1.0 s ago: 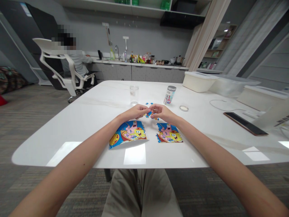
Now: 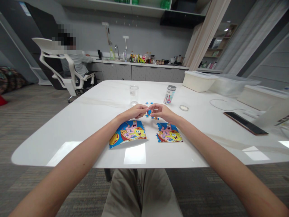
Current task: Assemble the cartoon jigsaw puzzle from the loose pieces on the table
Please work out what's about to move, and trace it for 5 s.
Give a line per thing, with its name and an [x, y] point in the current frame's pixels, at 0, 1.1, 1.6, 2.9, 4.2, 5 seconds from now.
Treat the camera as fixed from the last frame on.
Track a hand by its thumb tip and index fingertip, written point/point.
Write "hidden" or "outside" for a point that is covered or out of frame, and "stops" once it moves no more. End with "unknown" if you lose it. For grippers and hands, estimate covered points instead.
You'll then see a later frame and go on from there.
blue jigsaw piece: [149, 112] [151, 111] [150, 110] [150, 113] [149, 112] [158, 124]
left hand: [152, 110]/[143, 113] [152, 111]/[147, 115] [150, 111]/[148, 114] [148, 112]/[145, 116] [150, 113]/[147, 118] [142, 111]/[141, 112]
right hand: [150, 116]/[149, 110] [150, 115]/[149, 110] [151, 110]/[149, 109] [151, 112]/[149, 112] [149, 113]/[150, 110] [159, 127]/[158, 125]

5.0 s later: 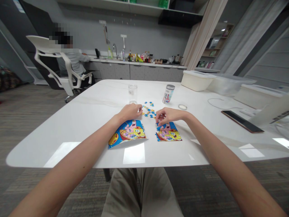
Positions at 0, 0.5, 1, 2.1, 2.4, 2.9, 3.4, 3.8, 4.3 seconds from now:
blue jigsaw piece: [157, 124] [157, 130] [161, 114] stops
right hand: [158, 126]/[157, 124] [159, 131]/[159, 129] [159, 113]/[160, 113] [162, 109]/[160, 113] [163, 111]/[160, 112] [161, 117]/[160, 116] stops

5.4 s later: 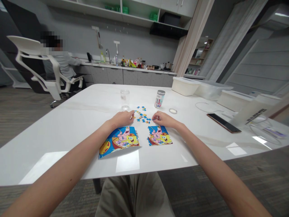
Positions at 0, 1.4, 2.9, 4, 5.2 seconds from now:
left hand: [133, 118]/[132, 116] [131, 119]/[132, 116] [131, 119]/[132, 117] [131, 119]/[131, 116] [128, 113]/[127, 107]

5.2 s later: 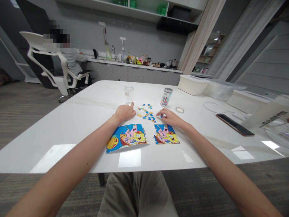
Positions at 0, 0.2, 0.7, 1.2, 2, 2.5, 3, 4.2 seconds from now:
cartoon reference picture sheet: [126, 137] [127, 136] [120, 130] [117, 126] stops
left hand: [134, 110]/[132, 104] [134, 111]/[131, 109] [125, 124]/[123, 119] [128, 125]/[122, 120] [132, 120]/[122, 120] stops

